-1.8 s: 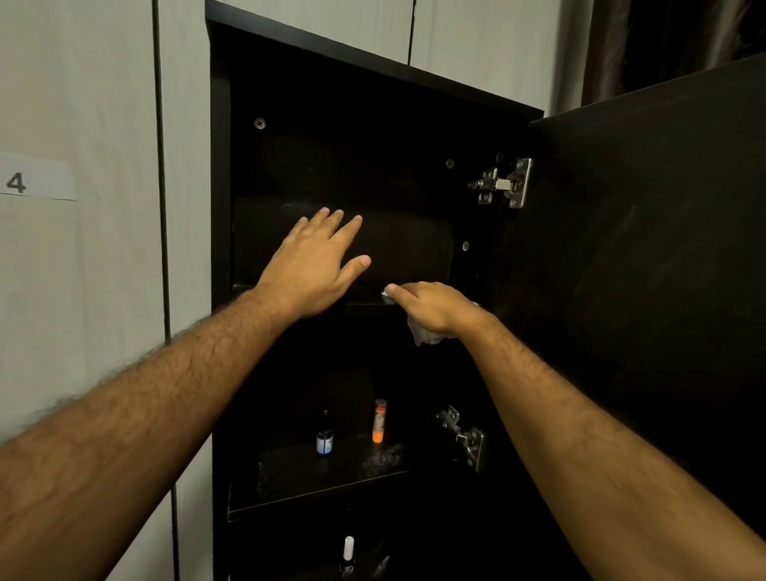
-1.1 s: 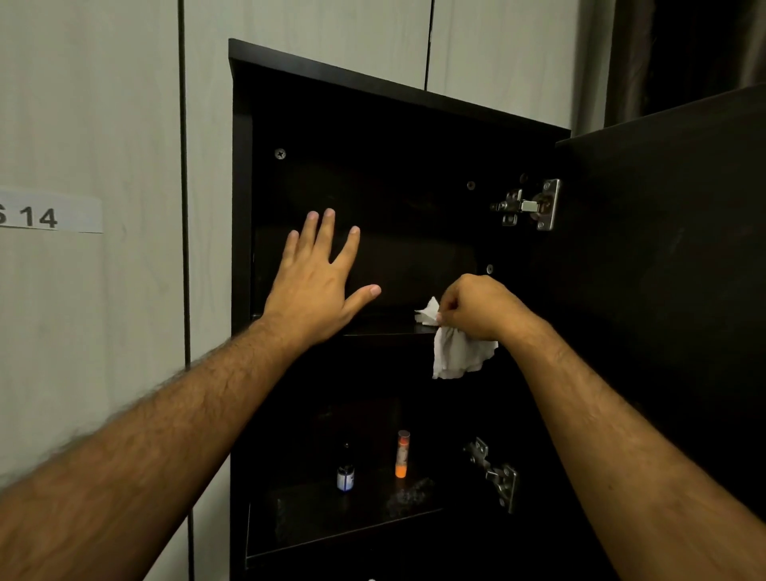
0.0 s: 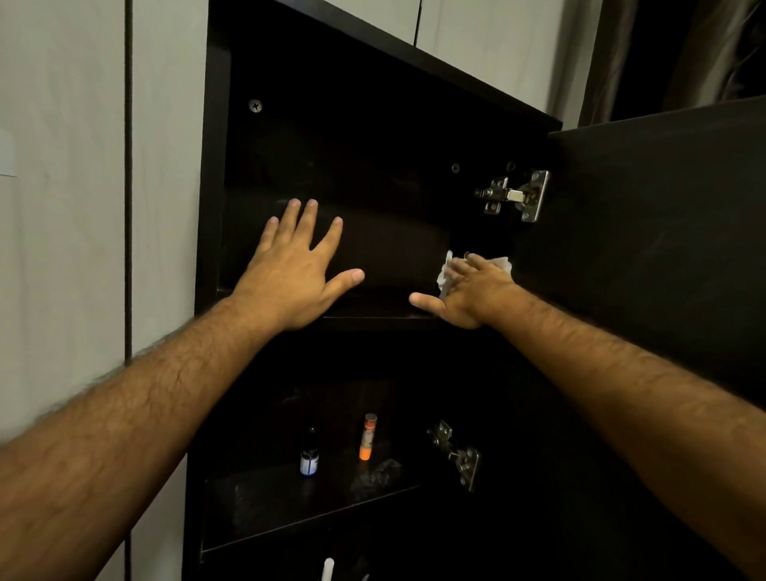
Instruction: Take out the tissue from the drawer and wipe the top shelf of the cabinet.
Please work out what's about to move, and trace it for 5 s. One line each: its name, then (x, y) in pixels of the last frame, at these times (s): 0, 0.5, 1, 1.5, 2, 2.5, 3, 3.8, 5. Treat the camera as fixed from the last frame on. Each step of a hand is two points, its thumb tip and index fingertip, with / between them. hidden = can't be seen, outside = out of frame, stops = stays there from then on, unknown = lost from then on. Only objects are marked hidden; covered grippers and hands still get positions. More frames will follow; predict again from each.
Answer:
white tissue: (469, 266) (477, 253) (490, 238) (473, 269) (477, 230) (491, 158) (477, 162) (473, 167) (436, 148)
left hand: (361, 270)/(337, 214) (357, 272)/(336, 217) (357, 272)/(336, 219) (356, 275)/(336, 221) (356, 273)/(336, 218) (364, 255)/(343, 194) (366, 265)/(347, 206) (365, 267)/(346, 210) (352, 249)/(330, 182)
right hand: (407, 295)/(445, 267) (433, 303)/(460, 247) (469, 295)/(472, 233) (470, 297)/(462, 265) (465, 260)/(472, 254) (479, 190)/(487, 180) (443, 213)/(487, 184) (466, 219)/(482, 205) (388, 170)/(431, 146)

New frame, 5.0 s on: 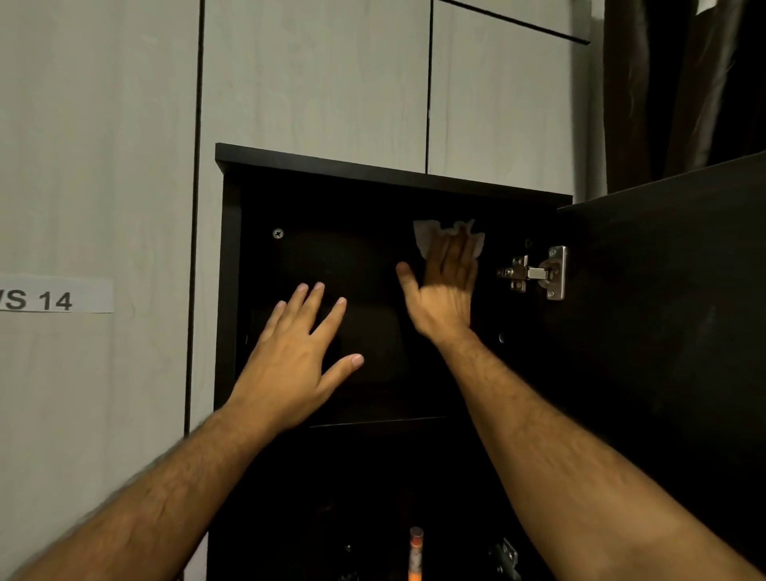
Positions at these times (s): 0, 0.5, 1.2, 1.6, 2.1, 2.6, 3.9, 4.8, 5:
white tissue: (446, 237) (458, 253) (469, 290) (442, 383) (434, 344) (429, 383) (412, 354) (405, 332) (352, 363)
left hand: (357, 353)/(340, 288) (357, 352)/(328, 292) (350, 357)/(326, 297) (351, 360)/(325, 301) (350, 357)/(325, 300) (350, 357)/(325, 300) (290, 316)/(261, 238) (281, 292)/(250, 213) (282, 295)/(250, 215)
right hand: (400, 266)/(445, 234) (412, 276)/(464, 249) (412, 301)/(467, 295) (444, 369)/(455, 367) (459, 310)/(447, 312) (440, 378)/(437, 376) (414, 330)/(416, 327) (417, 313)/(426, 313) (357, 348)/(372, 338)

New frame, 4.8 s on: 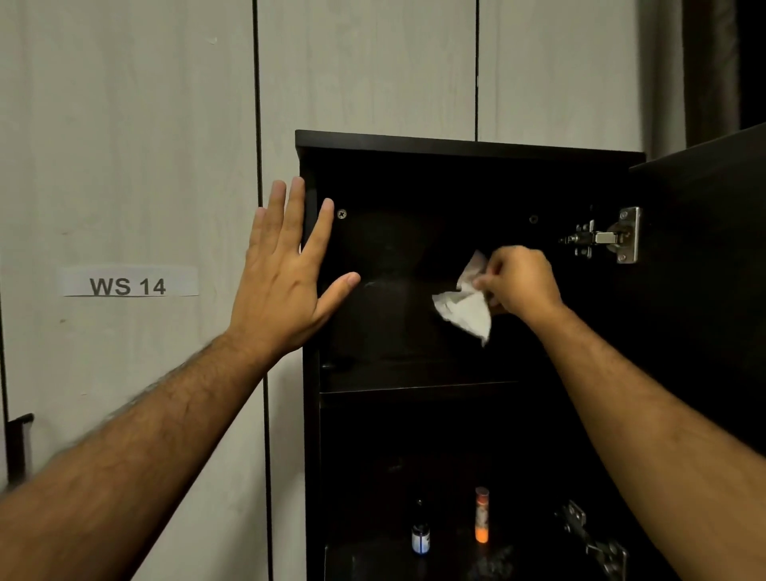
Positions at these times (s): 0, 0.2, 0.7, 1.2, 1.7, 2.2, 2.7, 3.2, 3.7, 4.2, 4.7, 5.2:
white tissue: (466, 303) (416, 334) (476, 253) (441, 309) (381, 231) (418, 209) (373, 207) (331, 258) (386, 225) (390, 240) (331, 277) (327, 344)
left hand: (357, 266)/(325, 194) (358, 268)/(325, 196) (358, 262)/(323, 191) (373, 243)/(339, 171) (362, 242)/(325, 170) (352, 245)/(306, 178) (328, 254)/(286, 188) (332, 265)/(291, 197) (330, 267)/(287, 200) (335, 262)/(291, 193) (340, 271)/(297, 202) (345, 269)/(298, 202)
right hand: (476, 284)/(486, 283) (420, 319)/(434, 310) (491, 251)/(482, 246) (445, 297)/(442, 293) (393, 239)/(392, 230) (433, 214)/(431, 204) (379, 207)/(377, 192) (333, 273)/(328, 263) (388, 225)/(386, 222) (390, 240)/(394, 244) (330, 293)/(323, 277) (331, 358)/(329, 352)

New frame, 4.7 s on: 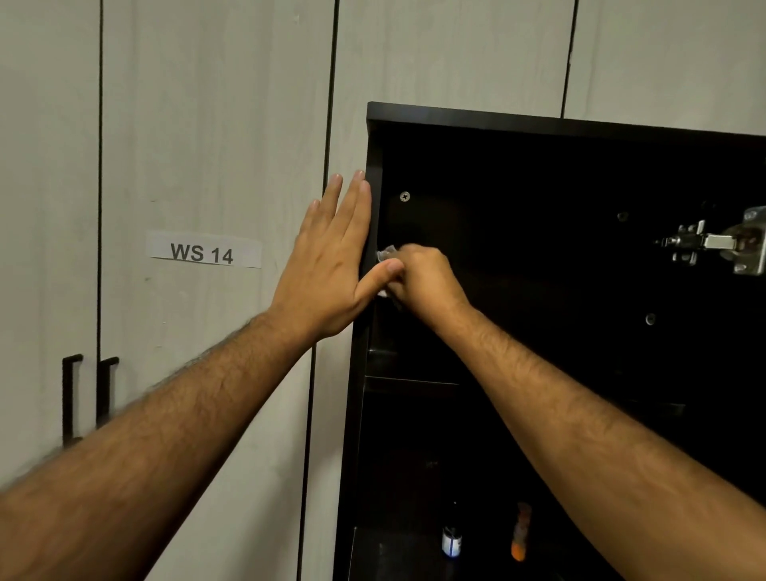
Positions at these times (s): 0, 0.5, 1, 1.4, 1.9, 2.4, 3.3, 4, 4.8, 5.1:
white tissue: (388, 261) (377, 329) (471, 349) (391, 337) (378, 335) (375, 298) (379, 265) (383, 185) (356, 209) (350, 339)
left hand: (400, 254)/(362, 179) (405, 252)/(363, 179) (403, 257)/(362, 184) (399, 258)/(358, 188) (381, 255)/(343, 193) (365, 262)/(321, 201) (335, 234)/(310, 168) (354, 243)/(335, 169) (307, 280)/(292, 216) (329, 336)/(311, 269)
right hand: (385, 278)/(379, 260) (379, 344)/(378, 337) (472, 339)/(484, 348) (413, 350)/(405, 359) (395, 353)/(397, 359) (371, 297)/(368, 304) (402, 228)/(386, 235) (409, 175)/(381, 166) (351, 234)/(354, 175) (357, 364)/(345, 317)

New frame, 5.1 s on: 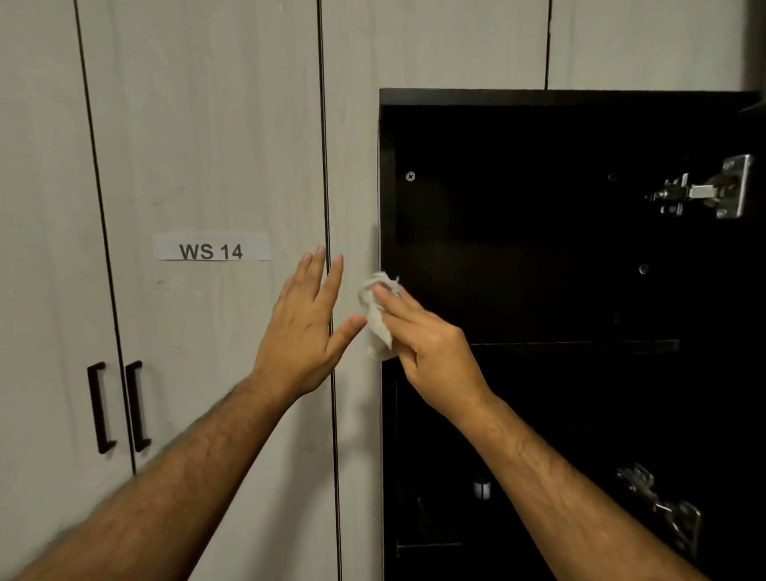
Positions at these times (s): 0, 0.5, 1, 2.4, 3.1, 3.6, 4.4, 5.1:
white tissue: (379, 314) (441, 347) (455, 353) (635, 346) (641, 324) (602, 346) (537, 379) (364, 568)
left hand: (364, 312)/(336, 253) (403, 356)/(370, 295) (429, 365)/(405, 306) (523, 305)/(479, 253) (516, 315)/(477, 259) (502, 338)/(474, 272) (516, 385)/(492, 337) (352, 568)/(353, 546)
right hand: (388, 336)/(373, 295) (436, 353)/(442, 351) (458, 351)/(444, 343) (646, 347)/(639, 357) (644, 353)/(631, 340) (624, 355)/(599, 337) (541, 376)/(524, 353) (377, 561)/(370, 518)

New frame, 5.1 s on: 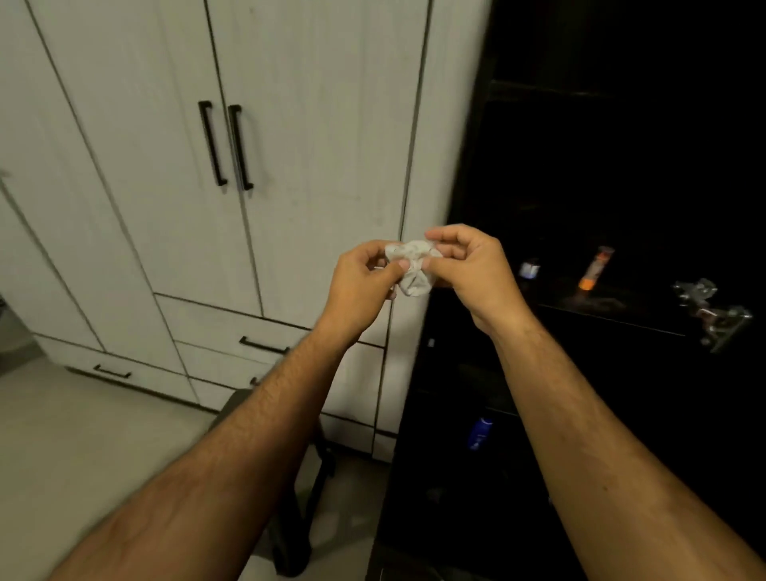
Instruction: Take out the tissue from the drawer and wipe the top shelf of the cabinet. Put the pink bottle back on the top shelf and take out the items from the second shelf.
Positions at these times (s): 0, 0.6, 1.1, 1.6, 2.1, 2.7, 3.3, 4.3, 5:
white tissue: (413, 265) (216, 363) (213, 403) (220, 432) (223, 434) (221, 432) (221, 432) hidden hidden
pink bottle: hidden (258, 433) (258, 433) (258, 433) (258, 433) (256, 435) (262, 387) (384, 261) (711, 65)
left hand: (403, 264)/(407, 253) (211, 362)/(213, 362) (206, 407)/(215, 403) (214, 435)/(217, 432) (204, 435)/(209, 429) (249, 431)/(250, 436) (252, 392)/(253, 386) (369, 271)/(366, 253) (691, 86)/(688, 44)
right hand: (424, 265)/(425, 237) (230, 359)/(237, 352) (224, 405)/(227, 403) (231, 437)/(233, 434) (233, 438)/(237, 435) (262, 435)/(264, 434) (264, 392)/(269, 388) (390, 273)/(397, 256) (718, 87)/(735, 57)

